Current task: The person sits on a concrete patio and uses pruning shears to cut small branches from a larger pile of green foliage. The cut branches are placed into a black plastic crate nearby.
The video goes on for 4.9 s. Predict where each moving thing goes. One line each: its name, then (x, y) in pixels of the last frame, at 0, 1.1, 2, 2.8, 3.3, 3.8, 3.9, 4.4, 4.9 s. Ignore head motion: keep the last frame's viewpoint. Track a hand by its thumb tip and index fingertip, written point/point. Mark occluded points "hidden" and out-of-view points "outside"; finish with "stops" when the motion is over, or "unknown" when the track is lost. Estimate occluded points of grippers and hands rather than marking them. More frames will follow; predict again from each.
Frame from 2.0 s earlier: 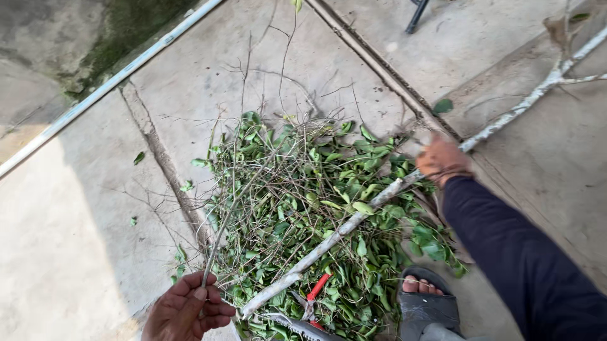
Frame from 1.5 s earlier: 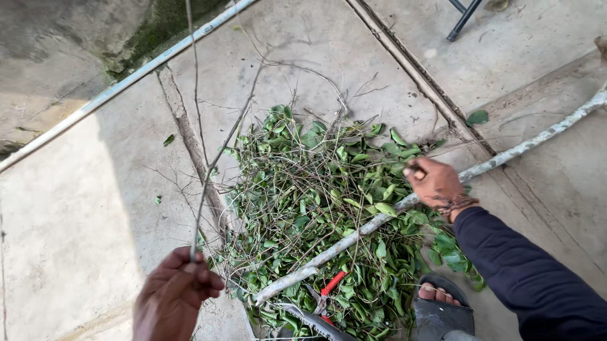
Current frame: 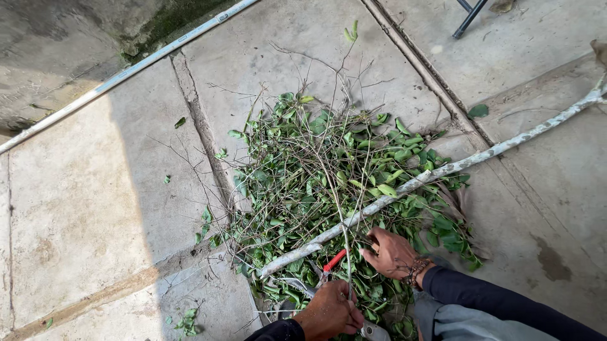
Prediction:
thin twig / bunch of thin sticks: (339, 208) (332, 188) (356, 232) (352, 224) (346, 235) (321, 264) (318, 267) (291, 251) (267, 237)
orange-handled pruning shears: hidden (390, 244) (392, 258) (395, 237) (395, 234) (369, 229) (365, 242) (328, 285) (345, 236)
left hand: (350, 302)/(353, 304) (316, 294)/(320, 293) (331, 303)/(332, 305) (325, 276)/(330, 275) (324, 279)/(330, 279) (312, 329)/(312, 331) (305, 333)/(300, 336) (273, 316)/(273, 310) (260, 288)/(262, 274)
right hand: (364, 252)/(370, 240) (382, 249)/(393, 253) (391, 276)/(410, 271) (393, 255)/(404, 254) (398, 241)/(406, 241) (386, 252)/(394, 248) (374, 264)/(384, 261) (326, 296)/(335, 296) (335, 245)/(341, 247)

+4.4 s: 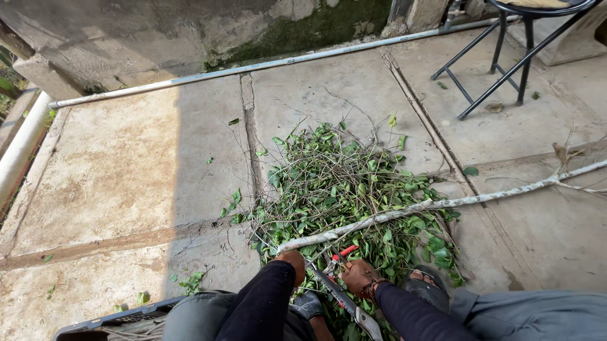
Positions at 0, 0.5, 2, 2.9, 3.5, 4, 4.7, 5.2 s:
thin twig / bunch of thin sticks: (348, 200) (330, 188) (357, 197) (348, 192) (346, 195) (346, 209) hidden hidden
orange-handled pruning shears: (343, 266) (368, 226) (385, 193) (373, 211) (371, 212) (368, 210) (372, 237) (365, 239)
left hand: (296, 276)/(294, 274) (315, 225)/(317, 217) (339, 214)/(344, 220) (333, 209)/(337, 212) (326, 211)/(331, 212) (325, 218)/(329, 217) (302, 226)/(298, 227) (311, 232)/(305, 233)
right hand: (340, 275)/(348, 277) (358, 232)/(362, 235) (359, 197)/(364, 198) (372, 213)/(375, 208) (362, 213)/(369, 234) (362, 212)/(364, 221) (367, 236)/(374, 246) (361, 242)/(368, 249)

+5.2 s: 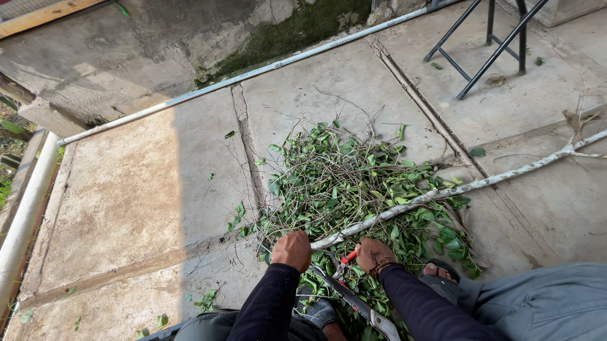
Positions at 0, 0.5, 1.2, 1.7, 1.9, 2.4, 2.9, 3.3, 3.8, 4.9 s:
thin twig / bunch of thin sticks: hidden hidden (315, 200) (319, 198) (318, 195) (303, 195) (314, 208) (317, 212) (268, 171) outside
orange-handled pruning shears: (361, 244) (362, 244) (363, 226) (335, 229) (330, 230) (357, 213) (354, 214) (352, 212) (354, 234) (355, 249)
left hand: (303, 245)/(298, 247) (298, 240)/(296, 246) (312, 219)/(319, 222) (315, 220)/(322, 220) (313, 219)/(320, 221) (295, 216)/(300, 218) (301, 225)/(306, 228) (299, 228)/(304, 233) (270, 192)/(272, 195) outside
right hand: (357, 248)/(365, 254) (354, 250)/(360, 253) (348, 229)/(352, 237) (321, 233)/(321, 228) (315, 235)/(314, 230) (348, 214)/(359, 234) (352, 219)/(355, 220) (344, 212)/(356, 225) (344, 237)/(350, 242) (345, 259)/(353, 257)

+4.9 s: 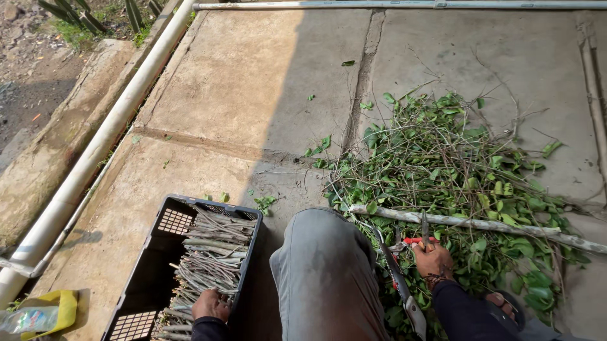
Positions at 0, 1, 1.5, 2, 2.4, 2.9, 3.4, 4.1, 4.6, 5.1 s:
long pale forked branch: (583, 244) (583, 244) (583, 244) outside outside outside outside outside outside outside
orange-handled pruning shears: (425, 239) (426, 244) (444, 279) (453, 284) (470, 269) stops
white-handled pruning saw: (409, 301) (409, 301) (409, 301) (409, 301) (422, 318) (414, 298) (446, 290) (462, 307) outside (517, 257)
left hand: (208, 279)/(214, 281) (401, 186)/(390, 182) (399, 224)/(398, 204) (428, 210)/(412, 197) (452, 191)/(433, 181) (429, 210)/(425, 203) (428, 208)/(414, 208) (430, 213)/(416, 212) (435, 222)/(422, 201) (416, 196)/(409, 192)
right hand: (413, 244)/(421, 246) (422, 253)/(428, 258) (447, 276)/(452, 280) (463, 280)/(465, 282) (429, 320)/(446, 327) (418, 330)/(428, 329) (444, 329)/(448, 324) outside/(482, 337) outside (516, 293)/(537, 286)

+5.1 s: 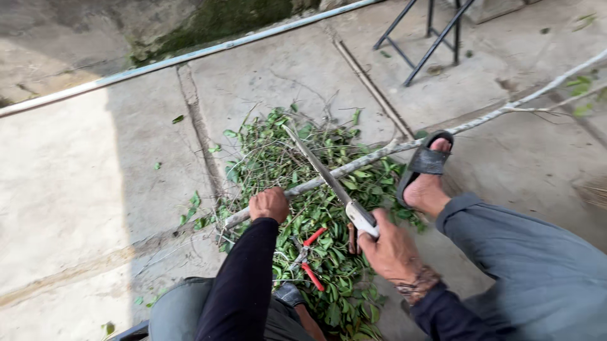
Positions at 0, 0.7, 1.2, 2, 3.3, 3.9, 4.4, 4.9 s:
long pale forked branch: (422, 142) (406, 151) (405, 149) (394, 146) (406, 148) (400, 146) (400, 145) (398, 142)
white-handled pruning saw: (350, 206) (333, 232) (332, 240) (320, 208) (333, 224) (346, 241) stops
left hand: (284, 199)/(278, 198) (289, 210)/(279, 212) (294, 191)/(277, 210) (292, 186)/(279, 204) (288, 208)/(284, 213) (289, 208)/(285, 211) (288, 206)/(284, 208) (287, 201)/(284, 206)
right hand: (364, 230)/(373, 218) (334, 242)/(339, 222) (331, 258)/(340, 246) (322, 228)/(328, 230) (334, 241)/(340, 240) (349, 257)/(348, 252) (345, 256)/(349, 253) (349, 266)/(356, 265)

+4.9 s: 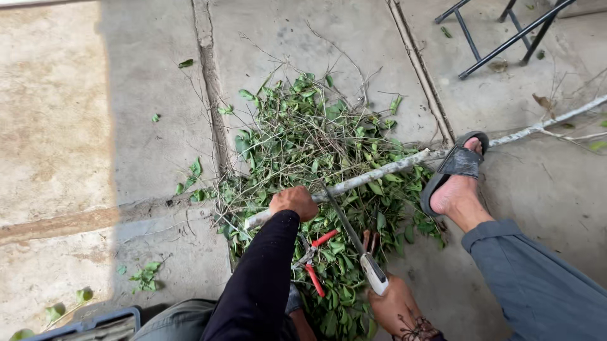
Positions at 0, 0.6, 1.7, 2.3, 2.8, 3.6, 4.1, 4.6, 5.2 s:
long pale forked branch: (451, 152) (453, 157) (461, 162) (463, 163) (449, 158) (452, 160) (457, 164) (464, 166) (469, 164)
white-handled pruning saw: (366, 258) (337, 207) (359, 237) (337, 206) (367, 258) (351, 239) (356, 254) (364, 268) (342, 221)
right hand: (366, 290)/(374, 289) (348, 242)/(351, 241) (362, 269)/(363, 265) (339, 231)/(351, 223) (370, 281)/(386, 279) (353, 265)/(367, 253) (359, 276)/(375, 268) (367, 287)/(386, 274) (348, 247)/(365, 241)

